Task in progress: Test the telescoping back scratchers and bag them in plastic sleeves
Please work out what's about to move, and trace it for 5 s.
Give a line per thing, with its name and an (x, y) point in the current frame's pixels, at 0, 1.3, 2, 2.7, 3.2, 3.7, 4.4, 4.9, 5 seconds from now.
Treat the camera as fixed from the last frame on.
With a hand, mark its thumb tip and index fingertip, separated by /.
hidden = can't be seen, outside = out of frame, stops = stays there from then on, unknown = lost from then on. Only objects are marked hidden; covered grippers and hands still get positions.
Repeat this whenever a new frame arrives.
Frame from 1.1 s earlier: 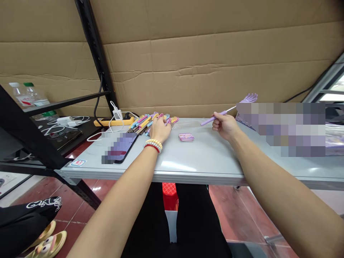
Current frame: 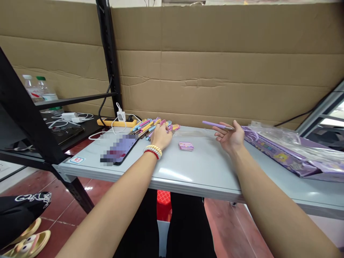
purple telescoping back scratcher: (225, 128) (214, 130) (206, 124) (197, 129) (196, 127) (191, 126) stops
small pink label card: (169, 128) (170, 128) (162, 132) stops
left hand: (169, 131)/(169, 131) (170, 133)/(170, 134) (201, 126)/(197, 130) (196, 129)/(191, 129) (195, 128)/(191, 131) (195, 124)/(194, 128) (189, 124)/(190, 128) stops
right hand: (233, 121)/(220, 122) (215, 125)/(212, 128) (207, 115)/(206, 123) (204, 111)/(209, 126) (198, 117)/(200, 125) (193, 113)/(197, 126) (187, 115)/(190, 124) stops

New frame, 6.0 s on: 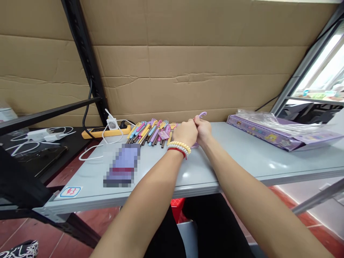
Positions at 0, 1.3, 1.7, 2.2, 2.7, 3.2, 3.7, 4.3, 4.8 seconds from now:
purple telescoping back scratcher: (193, 123) (207, 144) (189, 139) (190, 134) (192, 121) (203, 120) (220, 115) (201, 131) (198, 134)
left hand: (193, 123)/(191, 128) (157, 178)/(145, 180) (123, 172)/(106, 173) (151, 151)/(128, 162) (189, 122)/(174, 130) (187, 130)/(186, 134) (194, 142)/(185, 130) (189, 148)/(188, 140) (190, 148)/(189, 144)

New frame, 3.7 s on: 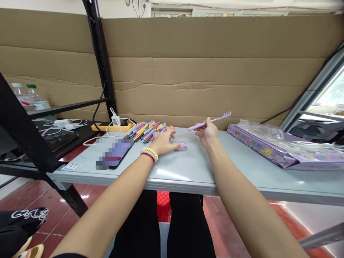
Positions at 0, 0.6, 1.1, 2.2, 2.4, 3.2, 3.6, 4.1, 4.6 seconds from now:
purple telescoping back scratcher: (210, 122) (192, 135) (188, 138) (184, 133) (184, 135) (184, 133) (181, 134) stops
stack of pink label cards: (182, 148) (180, 147) (180, 147) (179, 143) stops
left hand: (180, 145)/(176, 133) (177, 150)/(179, 143) (178, 150)/(179, 147) (174, 143)/(179, 141) (174, 143)/(178, 139) (175, 144)/(176, 139) (174, 144)/(175, 139) (184, 151)/(179, 139) (181, 147)/(179, 138)
right hand: (208, 112)/(203, 122) (183, 135)/(189, 140) (182, 149)/(187, 145) (181, 145)/(187, 140) (181, 146)/(186, 141) (182, 145)/(186, 140) (180, 146)/(183, 141) (181, 145)/(181, 142) (180, 142)/(181, 140)

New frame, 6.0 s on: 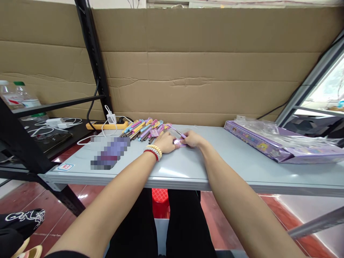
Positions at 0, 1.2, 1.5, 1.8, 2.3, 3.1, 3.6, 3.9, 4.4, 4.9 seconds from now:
purple telescoping back scratcher: (183, 136) (181, 131) (178, 138) (190, 126) (197, 121) (197, 137) (198, 141) (200, 142) hidden hidden
clear plastic sleeve: hidden hidden hidden hidden hidden (172, 114) (184, 118) (192, 117) (207, 122) (219, 114)
small pink label card: (154, 133) (154, 133) (154, 133) hidden hidden hidden hidden hidden (168, 126) (170, 127)
left hand: (180, 146)/(176, 142) (171, 123)/(173, 130) (175, 123)/(180, 135) (164, 130)/(162, 126) (160, 127)/(160, 132) (159, 125)/(159, 123) (162, 126)/(163, 125) (163, 126)/(166, 126) (171, 129)/(173, 126) (175, 128)/(166, 121)
right hand: (181, 143)/(181, 142) (176, 130)/(176, 133) (175, 134)/(181, 139) (185, 118)/(187, 125) (200, 110)/(193, 120) (195, 137)/(196, 137) (193, 141)/(197, 139) (192, 120)/(194, 121) (181, 126)/(178, 127) (182, 127)/(180, 127)

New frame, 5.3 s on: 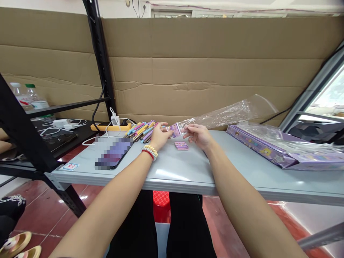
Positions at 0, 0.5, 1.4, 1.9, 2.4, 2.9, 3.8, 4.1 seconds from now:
clear plastic sleeve: (226, 116) (204, 116) (215, 110) (228, 112) (201, 106) (187, 111) (196, 110) (195, 137)
small pink label card: (175, 130) (178, 129) (179, 129) (166, 129) hidden hidden hidden hidden
left hand: (173, 131)/(168, 125) (176, 131)/(170, 124) (178, 132)/(177, 137) (164, 129)/(161, 132) (168, 132)/(171, 135) (177, 131)/(173, 138) (168, 136)/(164, 140) (168, 144)/(165, 147)
right hand: (187, 128)/(186, 128) (182, 129)/(184, 130) (182, 131)/(184, 131) (189, 127)/(191, 127) (187, 134)/(184, 132) (180, 134)/(181, 131) (203, 129)/(199, 108) (220, 137)/(211, 112)

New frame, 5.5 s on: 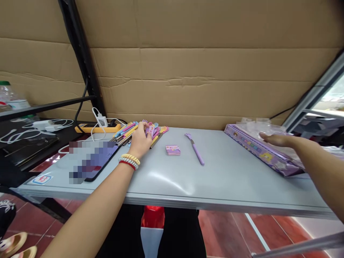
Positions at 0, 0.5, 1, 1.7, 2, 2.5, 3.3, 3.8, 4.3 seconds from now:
small pink label card: (149, 130) (160, 137) (171, 142) (173, 146) (173, 143) (170, 135) (184, 137) (174, 145) (173, 147)
left hand: (149, 133)/(150, 128) (161, 138)/(158, 137) (164, 137)/(163, 140) (173, 156)/(169, 135) (177, 153)/(170, 132) (170, 141)/(169, 134) (175, 154)/(172, 132) (170, 156)/(169, 132) (171, 156)/(167, 131)

